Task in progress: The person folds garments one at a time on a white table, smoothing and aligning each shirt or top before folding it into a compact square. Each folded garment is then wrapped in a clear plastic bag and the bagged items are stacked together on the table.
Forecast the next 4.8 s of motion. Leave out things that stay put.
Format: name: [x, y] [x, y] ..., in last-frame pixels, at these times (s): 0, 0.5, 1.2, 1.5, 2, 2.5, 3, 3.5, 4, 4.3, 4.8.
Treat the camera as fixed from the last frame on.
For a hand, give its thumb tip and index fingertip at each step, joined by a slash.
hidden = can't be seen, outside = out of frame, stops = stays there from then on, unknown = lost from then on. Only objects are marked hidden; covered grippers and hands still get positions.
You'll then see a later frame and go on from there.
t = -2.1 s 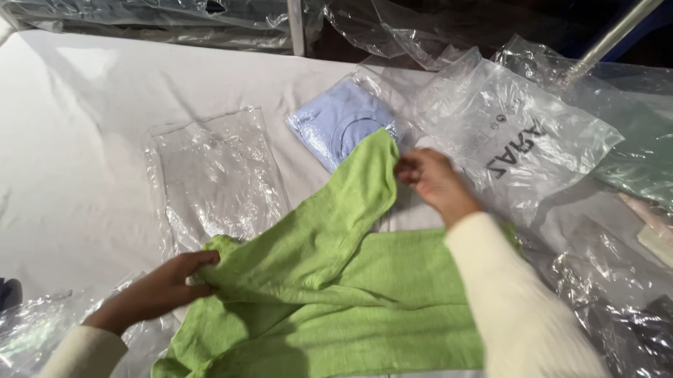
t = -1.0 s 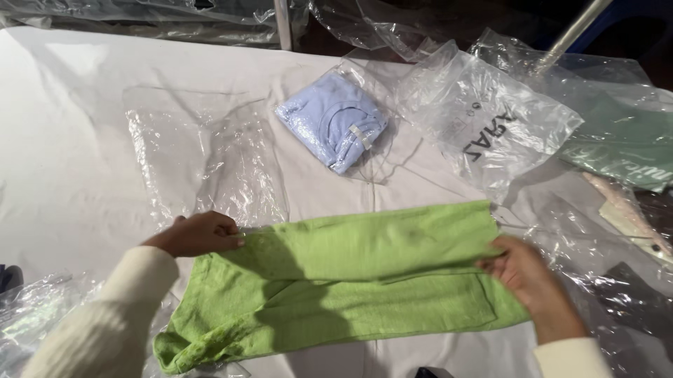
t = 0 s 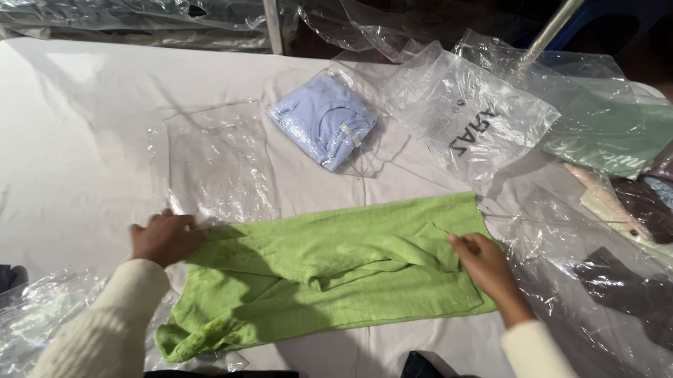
lime green top: [328, 273] [329, 269] [331, 268] [330, 268] [327, 271] [328, 278] [306, 280] [318, 286] [284, 290] [283, 289] [367, 299]
left hand: [206, 232]/[195, 230] [314, 285]/[307, 250] [247, 235]/[234, 220] [219, 231]/[201, 222] [218, 244]/[203, 221] [273, 279]/[298, 258] [366, 263]/[368, 239] [445, 253]/[421, 222] [360, 272]/[355, 261] [363, 285]/[347, 259] [423, 313]/[420, 282]
right hand: [449, 243]/[454, 248] [464, 219]/[470, 211] [461, 227]/[460, 216] [462, 224]/[466, 217] [466, 227]/[469, 208] [488, 254]/[475, 241] [458, 245]/[474, 243] [471, 262]/[474, 239] [410, 274]/[419, 246] [402, 269]/[413, 253] [443, 277]/[420, 236]

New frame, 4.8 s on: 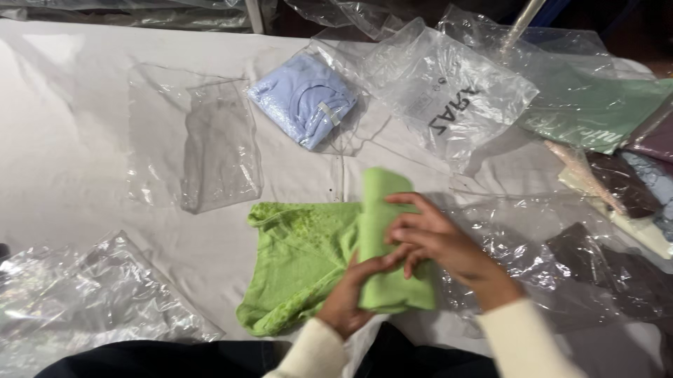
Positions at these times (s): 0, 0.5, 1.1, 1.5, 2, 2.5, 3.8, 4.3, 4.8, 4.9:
lime green top: [342, 252] [306, 268] [274, 224] [307, 239] [308, 239] [311, 243] [303, 241] [183, 100] [169, 117] [169, 117]
left hand: [383, 261]/[386, 241] [262, 280]/[269, 283] [225, 270]/[202, 254] [274, 308]/[264, 301] [256, 248]/[250, 262] [263, 283]/[252, 282] [277, 271]/[260, 277] [136, 137]/[147, 131] [251, 195]/[240, 187] [335, 203]/[329, 196]
right hand: [397, 233]/[384, 204] [274, 231]/[279, 202] [307, 199]/[309, 153] [370, 260]/[374, 233] [352, 205]/[359, 209] [355, 226]/[364, 221] [318, 243]/[332, 229] [229, 116]/[246, 94] [339, 197]/[337, 188] [413, 225]/[408, 214]

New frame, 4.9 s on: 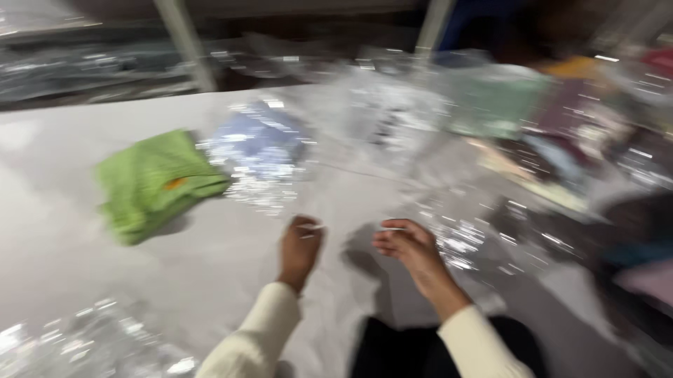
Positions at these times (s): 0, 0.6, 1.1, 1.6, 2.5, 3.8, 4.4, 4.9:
mauve top with cream trim: hidden outside outside outside [622, 282] outside outside [498, 189]
left hand: [321, 229]/[314, 224] outside outside outside [543, 214]/[534, 213] outside unknown
right hand: [392, 232]/[385, 223] outside outside outside outside outside outside outside

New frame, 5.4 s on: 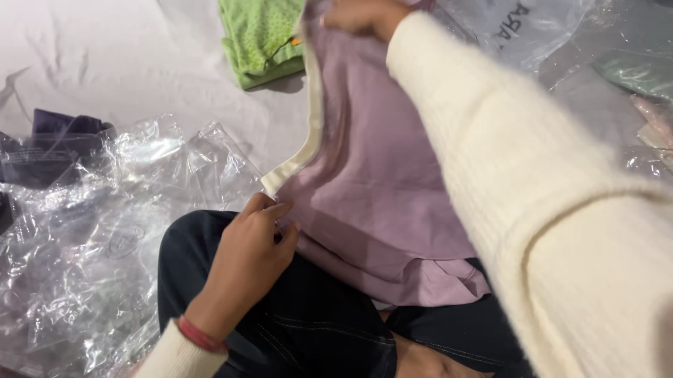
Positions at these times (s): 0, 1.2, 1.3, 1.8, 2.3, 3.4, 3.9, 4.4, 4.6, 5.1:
mauve top with cream trim: [373, 173] [396, 141] [394, 139] [387, 143] [386, 147] [393, 149] [391, 153] [397, 163] [396, 165] [403, 171]
left hand: [294, 230]/[290, 206] [317, 184]/[320, 188] [295, 123]/[304, 130] [259, 200]/[258, 178] [284, 178]/[265, 161] [277, 198]/[298, 181] [278, 225]/[295, 196] [276, 228]/[293, 224] [305, 178]/[309, 168] [312, 78]/[311, 85]
right hand: [300, 18]/outside [522, 192]/[516, 190] [519, 163]/[518, 163] [511, 186]/[520, 179] [353, 227]/[368, 205] [538, 147]/[526, 150] [515, 183]/[529, 176] [513, 239]/[502, 225] [499, 213]/[490, 196] [499, 116]/[496, 116]

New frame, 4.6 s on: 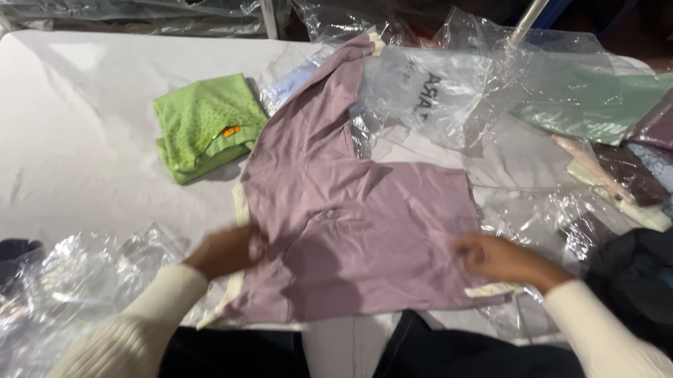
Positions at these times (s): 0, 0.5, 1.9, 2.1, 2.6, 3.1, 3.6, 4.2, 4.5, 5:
mauve top with cream trim: [352, 231] [364, 234] [337, 255] [351, 256] [369, 265] [352, 263] [360, 260] [364, 257] [350, 253] [330, 259]
left hand: [262, 258]/[266, 246] [261, 157]/[262, 163] [263, 267]/[241, 269] [258, 273]/[260, 262] [250, 250]/[253, 243] [228, 212]/[220, 220] [279, 225]/[270, 217] [351, 271]/[354, 256] [380, 247]/[386, 259] [400, 238]/[390, 224]
right hand: [461, 265]/[451, 247] [445, 166]/[443, 166] [303, 118]/[298, 114] [332, 99]/[330, 95] [479, 247]/[472, 230] [476, 213]/[489, 226] [464, 233]/[479, 220] [454, 229]/[460, 224] [449, 221]/[453, 201] [436, 227]/[435, 221]

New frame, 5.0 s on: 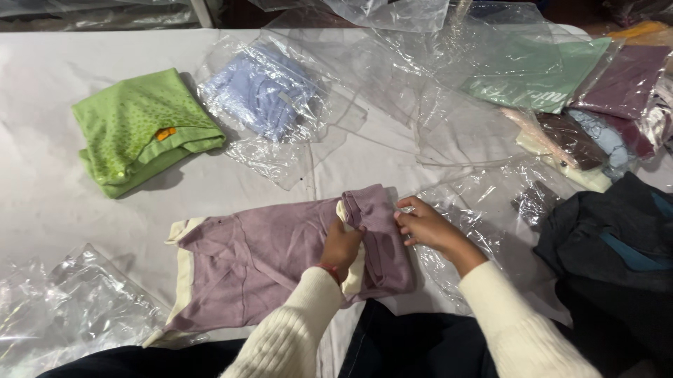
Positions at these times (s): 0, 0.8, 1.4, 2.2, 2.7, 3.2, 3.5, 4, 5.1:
mauve top with cream trim: [294, 257] [368, 244] [341, 253] [164, 131] stops
charcoal black top: [605, 226] [605, 226] [605, 226] [605, 226] [605, 226] outside [667, 306] [428, 194] [387, 215]
teal garment: [631, 252] [631, 252] [631, 252] [631, 252] [631, 252] [631, 252] [631, 252] outside [614, 241]
left hand: [362, 228]/[353, 215] [428, 286]/[433, 241] [293, 300]/[275, 310] [163, 205]/[149, 177] [296, 193]/[298, 177] [644, 311]/[657, 258] [606, 224]/[598, 215] [309, 118]/[313, 108] [333, 219]/[320, 231]
right hand: [396, 214]/[396, 207] [436, 157]/[427, 157] [307, 203]/[307, 188] [232, 175]/[215, 140] [340, 189]/[341, 166] [666, 290]/[670, 267] [660, 290]/outside [553, 196]/[586, 170] [426, 194]/[422, 168]

